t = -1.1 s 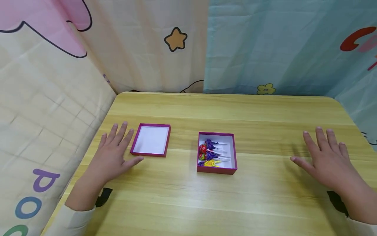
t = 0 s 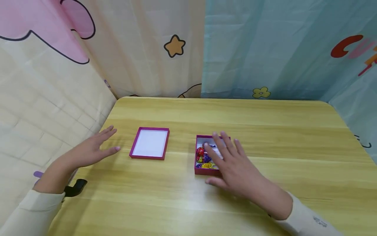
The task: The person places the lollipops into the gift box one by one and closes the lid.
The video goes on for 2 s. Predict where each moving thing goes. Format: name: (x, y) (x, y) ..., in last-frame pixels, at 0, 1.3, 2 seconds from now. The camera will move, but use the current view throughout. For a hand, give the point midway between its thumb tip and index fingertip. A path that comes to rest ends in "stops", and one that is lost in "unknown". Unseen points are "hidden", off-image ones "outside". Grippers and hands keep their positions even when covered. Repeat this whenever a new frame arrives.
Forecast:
left hand: (115, 140) (135, 133) unknown
right hand: (205, 162) (159, 140) unknown

